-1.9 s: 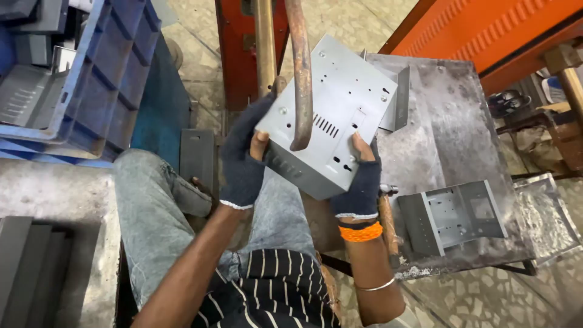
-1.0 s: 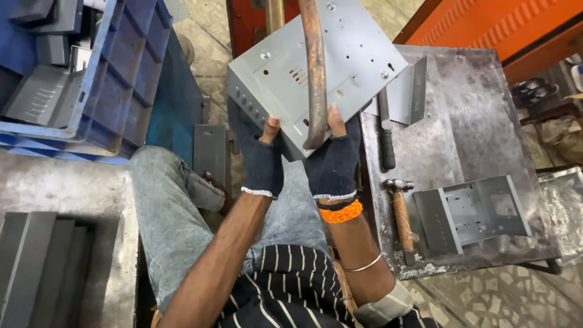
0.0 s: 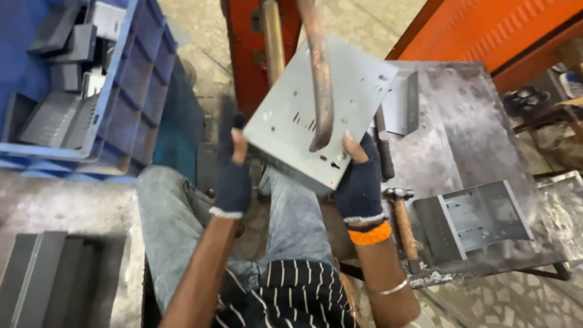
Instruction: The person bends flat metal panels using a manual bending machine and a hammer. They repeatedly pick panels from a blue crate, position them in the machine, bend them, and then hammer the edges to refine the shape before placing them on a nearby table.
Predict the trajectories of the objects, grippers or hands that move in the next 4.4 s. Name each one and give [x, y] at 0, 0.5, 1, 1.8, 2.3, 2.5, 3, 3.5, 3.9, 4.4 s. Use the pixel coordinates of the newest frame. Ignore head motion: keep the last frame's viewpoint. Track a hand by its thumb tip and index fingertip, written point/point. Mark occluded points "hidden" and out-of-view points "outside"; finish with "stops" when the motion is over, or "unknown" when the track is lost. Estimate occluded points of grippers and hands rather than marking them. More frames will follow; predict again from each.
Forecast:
gray metal enclosure with louvered end: [321, 114] [331, 111] [335, 114] [319, 106] [297, 97] [294, 102] [327, 107] [314, 115] [334, 154] [337, 148]
left hand: [240, 134]/[230, 106] [268, 143]/[281, 131] [272, 152]/[285, 143] [293, 174]/[267, 136] [255, 163]/[240, 131] [253, 169]/[238, 134] [304, 174]/[282, 142] [279, 145]/[249, 126] [295, 155]/[280, 108] [295, 169]/[285, 119]
right hand: [348, 138]/[342, 115] [364, 129]/[352, 115] [362, 133]/[357, 120] [356, 115]/[343, 105] [337, 115]/[324, 96] [321, 115]/[311, 100] [364, 114]/[350, 111] [340, 147]/[361, 120] [322, 132]/[330, 146] [321, 136]/[332, 149]

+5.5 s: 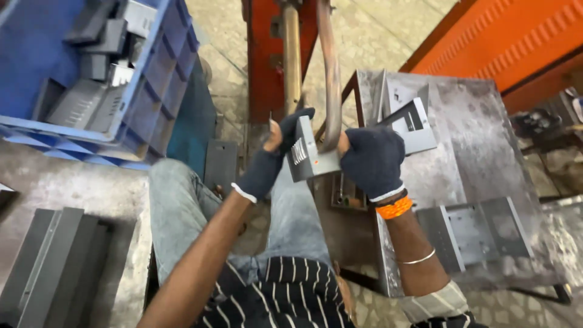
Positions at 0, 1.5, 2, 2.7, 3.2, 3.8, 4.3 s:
gray metal enclosure with louvered end: [351, 146] [334, 176] [343, 183] [347, 163] [302, 181] [257, 127] [255, 121]
ball-peen hammer with wooden handle: [428, 219] [428, 219] [412, 216] [332, 245] [409, 210] [422, 220] [422, 220]
left hand: [271, 128]/[307, 117] [233, 146]/[268, 132] [288, 182]/[298, 193] [293, 175]/[296, 191] [283, 155]/[278, 179] [283, 106]/[265, 119] [285, 104]/[269, 117]
right hand: [337, 137]/[347, 147] [345, 151]/[353, 174] [395, 212]/[416, 216] [314, 237]/[324, 223] [403, 211]/[404, 192] [318, 153]/[335, 106] [322, 145]/[328, 101]

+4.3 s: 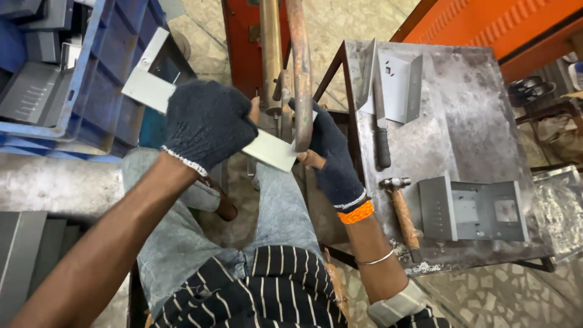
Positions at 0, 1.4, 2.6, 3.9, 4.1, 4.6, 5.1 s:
gray metal enclosure with louvered end: [223, 123] [274, 163] [494, 224] stops
long flat file with black handle: [380, 117] [380, 117] [373, 118] [302, 172] [298, 184] [306, 182] [383, 138]
left hand: [256, 105]/[239, 119] [304, 157]/[289, 170] [269, 191]/[274, 190] [287, 50]/[306, 58] [292, 73]/[303, 77] [301, 73]/[312, 69] [254, 105]/[263, 105]
right hand: [298, 153]/[304, 99] [366, 131]/[338, 142] [367, 137]/[380, 127] [303, 185]/[287, 200] [300, 213]/[289, 214] [305, 199]/[294, 209] [375, 154]/[371, 153]

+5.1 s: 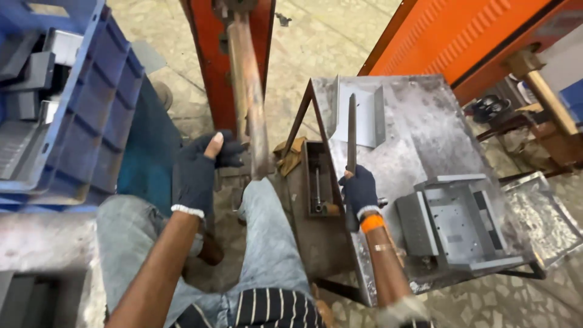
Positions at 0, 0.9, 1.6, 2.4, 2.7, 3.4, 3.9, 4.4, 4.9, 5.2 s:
long flat file with black handle: [352, 155] hidden hidden [336, 177] stops
large bent gray perforated panel: [14, 299] outside outside outside [378, 87] [286, 172] [274, 162] [276, 126] stops
small gray louvered end plate: [32, 153] [32, 153] [32, 145] outside [117, 176] [235, 195] [225, 184] [230, 146] [231, 152] [234, 151]
left hand: [218, 135]/[228, 134] [4, 321]/outside [30, 153]/[24, 150] outside [112, 163]/[145, 155] [212, 182]/[241, 191] [234, 209]/[225, 169] [257, 197]/[214, 132] [254, 202]/[213, 135] [238, 180]/[210, 134]
right hand: [345, 171]/[342, 170] [102, 252]/[86, 237] [23, 161]/[37, 134] [73, 143]/[114, 124] [378, 133]/[395, 107] [283, 209]/[291, 187] [284, 197]/[285, 174] [285, 159]/[280, 145] [281, 162]/[278, 149] [289, 155]/[283, 147]

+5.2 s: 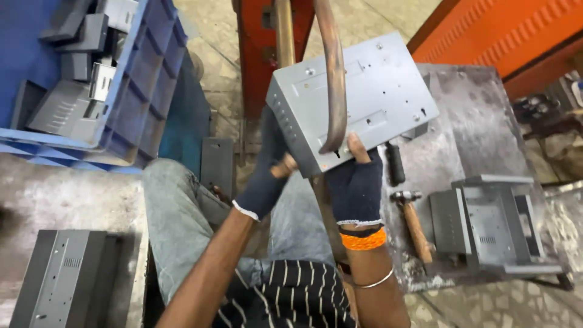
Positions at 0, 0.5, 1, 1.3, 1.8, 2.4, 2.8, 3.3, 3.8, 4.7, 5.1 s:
large bent gray perforated panel: [353, 103] [355, 126] [365, 112] [362, 118] [335, 96] [326, 104] [319, 97] [326, 106] [361, 150] [353, 131] [349, 133]
small gray louvered end plate: [289, 129] [326, 182] [332, 176] [338, 183] [329, 179] [319, 173] [307, 169] [301, 163] [303, 152] [294, 139] [294, 151]
left hand: [295, 158]/[269, 109] [291, 151]/[301, 128] [295, 145]/[306, 139] [299, 158]/[312, 151] [311, 174]/[307, 145] [278, 173]/[270, 140] [260, 166]/[253, 137] [284, 152]/[265, 125] [311, 159]/[300, 109] [306, 155]/[295, 109] [271, 133]/[291, 114]
right hand: [352, 137]/[344, 129] [392, 145]/[378, 127] [389, 139]/[381, 123] [391, 140]/[384, 121] [372, 109]/[360, 104] [362, 120]/[353, 108] [343, 136]/[344, 111] [356, 128]/[352, 115] [336, 135]/[338, 147] [333, 140]/[339, 138] [333, 136]/[341, 142]

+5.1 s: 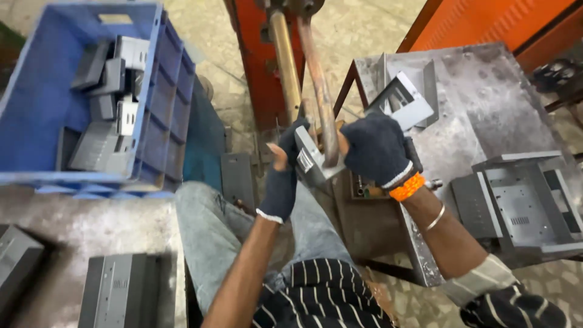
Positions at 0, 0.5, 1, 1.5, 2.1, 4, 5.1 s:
large bent gray perforated panel: [360, 137] [322, 239] [270, 142] [271, 131] [280, 117] [577, 211] hidden
small gray louvered end plate: [308, 159] [320, 225] [342, 157] [342, 147] [347, 133] [522, 211] hidden
large bent gray perforated panel: [114, 290] [114, 290] [114, 290] [114, 290] [114, 290] hidden [62, 287]
left hand: [284, 145]/[301, 124] [256, 194]/[274, 197] [318, 138]/[300, 143] [317, 138]/[301, 145] [323, 125]/[312, 126] [286, 238]/[286, 206] [123, 278]/[113, 248]
right hand: [344, 141]/[353, 146] [380, 199]/[359, 217] [331, 169]/[345, 125] [333, 165]/[343, 123] [355, 146]/[355, 126] [448, 220]/[459, 212] [154, 261]/[126, 238]

